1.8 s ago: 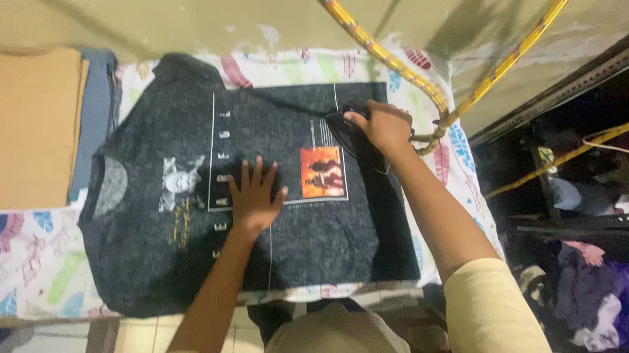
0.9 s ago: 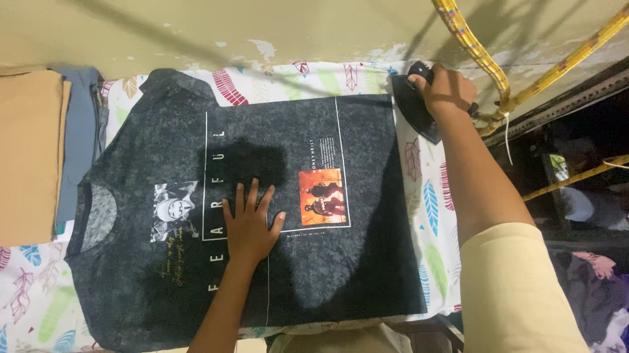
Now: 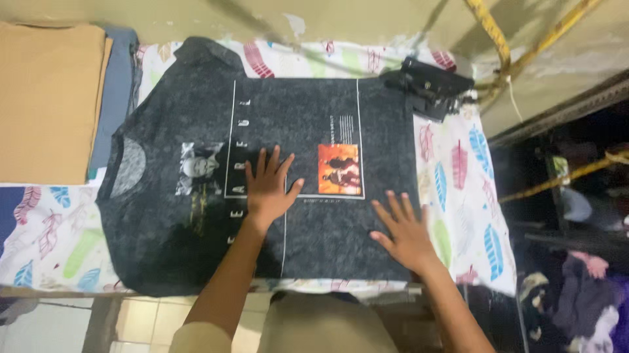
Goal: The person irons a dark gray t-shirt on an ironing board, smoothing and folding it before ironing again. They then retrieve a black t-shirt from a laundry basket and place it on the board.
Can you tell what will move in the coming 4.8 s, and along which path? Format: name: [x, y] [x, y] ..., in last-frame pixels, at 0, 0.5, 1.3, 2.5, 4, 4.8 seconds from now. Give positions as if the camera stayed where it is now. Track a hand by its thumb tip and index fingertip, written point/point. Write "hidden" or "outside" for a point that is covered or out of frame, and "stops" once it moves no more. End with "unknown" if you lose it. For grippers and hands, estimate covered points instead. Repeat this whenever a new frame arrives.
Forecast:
dark gray printed t-shirt: [263, 176] [263, 176] [260, 180] [260, 172] [254, 152] [253, 153]
left hand: [301, 181]/[290, 154] [224, 266]/[223, 256] [139, 291]/[139, 297] [130, 248]/[156, 245] [110, 220]/[97, 209] [101, 210]/[93, 214]
right hand: [370, 234]/[375, 200] [400, 288]/[417, 264] [417, 279]/[423, 289] [432, 239]/[431, 240] [403, 210]/[413, 201] [403, 207]/[415, 207]

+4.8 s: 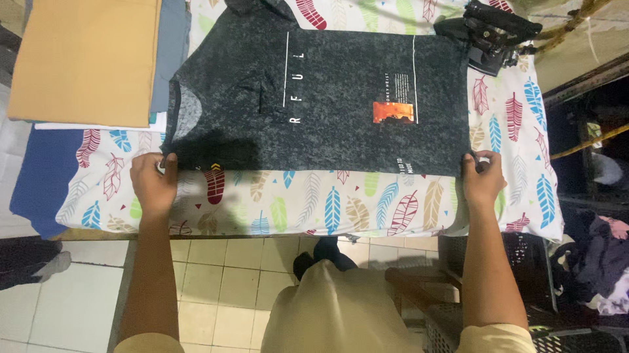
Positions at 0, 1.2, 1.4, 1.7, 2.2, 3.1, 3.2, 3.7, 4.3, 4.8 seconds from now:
black iron with yellow hose: [491, 36] [491, 36] [491, 36] [490, 33] [505, 44] [450, 140] [449, 141] [394, 149] [288, 155] [224, 163]
left hand: [174, 156]/[165, 161] [351, 166]/[355, 136] [352, 165]/[355, 133] [349, 166]/[350, 130] [348, 169]/[351, 133] [333, 161]/[334, 131] [327, 163]/[327, 133] [300, 178]/[298, 150] [187, 182]/[178, 165] [171, 175]/[170, 161]
right hand: [467, 156]/[479, 156] [459, 136]/[465, 126] [466, 74]/[481, 62] [480, 22]/[502, 21] [509, 28]/[525, 19] [445, 139]/[464, 124] [444, 140]/[463, 126] [381, 153]/[393, 132] [265, 161]/[287, 139] [194, 172]/[224, 151]

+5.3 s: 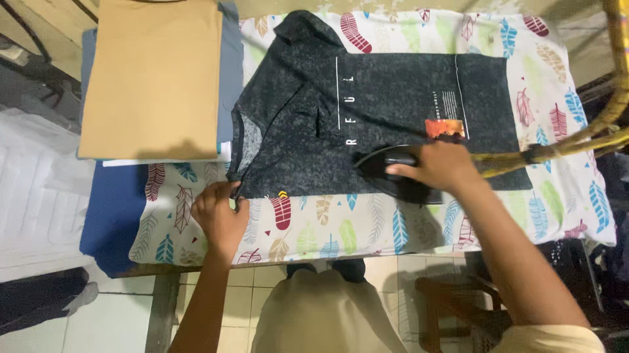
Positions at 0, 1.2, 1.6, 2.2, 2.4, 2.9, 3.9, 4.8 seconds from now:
black iron with yellow hose: [403, 172] [431, 160] [425, 154] [496, 60] [494, 46] [506, 41] stops
left hand: [239, 199]/[236, 185] [297, 91]/[280, 77] [363, 143]/[360, 127] [367, 146]/[363, 126] [367, 142]/[363, 123] [362, 144]/[357, 125] [280, 177]/[279, 166] [263, 176]/[249, 151]
right hand: [390, 173]/[404, 154] [424, 167]/[439, 147] [417, 152]/[432, 132] [490, 46]/[498, 38] [497, 25]/[508, 20] [483, 39]/[492, 20] [325, 116]/[323, 96] [354, 123]/[349, 116]

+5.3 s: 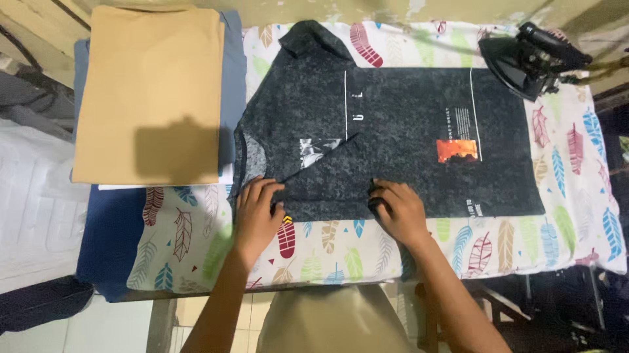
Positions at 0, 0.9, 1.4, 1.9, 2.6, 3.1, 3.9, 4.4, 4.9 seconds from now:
black iron with yellow hose: [531, 61] [531, 61] [531, 61] [531, 61] [531, 61] [531, 61] [531, 61] [521, 80] [476, 107]
left hand: [278, 206]/[280, 187] [269, 208]/[264, 204] [260, 207]/[262, 202] [343, 201]/[341, 190] [349, 205]/[338, 183] [357, 211]/[342, 178] [421, 187]/[413, 159] [422, 187]/[414, 160] [416, 183]/[409, 158]
right hand: [380, 202]/[376, 197] [357, 157]/[357, 147] [360, 146]/[366, 133] [337, 195]/[326, 168] [365, 140]/[372, 135] [367, 190]/[374, 156] [521, 147]/[522, 146] [518, 56]/[539, 62] [474, 102]/[489, 88]

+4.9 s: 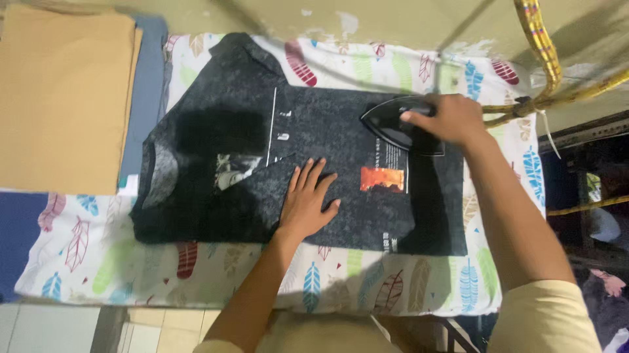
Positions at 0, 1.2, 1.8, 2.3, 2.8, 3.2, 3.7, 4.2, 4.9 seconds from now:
black iron with yellow hose: [408, 125] [275, 179] [216, 213] [213, 207] [218, 201] [221, 209] [231, 201] [310, 168] [462, 116]
left hand: [337, 200]/[333, 173] [181, 226]/[176, 220] [152, 222]/[156, 211] [146, 248]/[144, 233] [144, 239]/[140, 232] [152, 246]/[142, 235] [229, 247]/[227, 244] [247, 238]/[243, 218] [315, 202]/[310, 180]
right hand: [403, 120]/[424, 106] [253, 175]/[286, 163] [186, 227]/[226, 204] [189, 216]/[227, 196] [204, 210]/[238, 192] [194, 220]/[228, 195] [216, 218]/[241, 190] [295, 170]/[304, 146] [470, 112]/[484, 100]

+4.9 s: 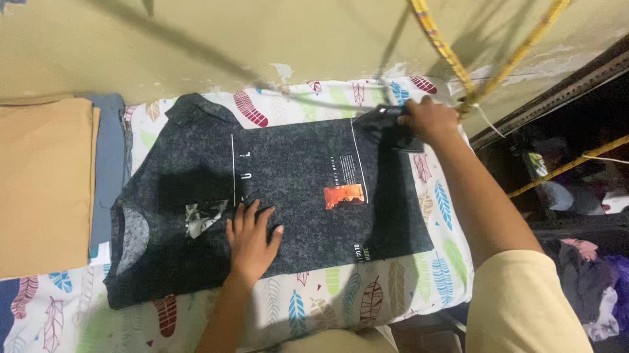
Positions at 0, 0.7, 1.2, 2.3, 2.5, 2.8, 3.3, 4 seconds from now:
dark gray printed t-shirt: [267, 204] [267, 204] [268, 195] [268, 216] [269, 221] [272, 217] [268, 227] [268, 221]
black iron with yellow hose: [395, 126] [420, 103] stops
left hand: [280, 230]/[271, 211] [288, 228]/[277, 206] [212, 162]/[201, 153] [150, 185]/[155, 182] [158, 214]/[165, 213] [177, 213]/[171, 222] [171, 236]/[160, 230] [162, 231]/[141, 219]
right hand: [400, 120]/[410, 108] [423, 94]/[432, 82] [380, 122]/[373, 112] [405, 167]/[411, 157] [404, 186]/[403, 173] [410, 183]/[411, 177] [409, 211]/[407, 199] [306, 226]/[309, 213]

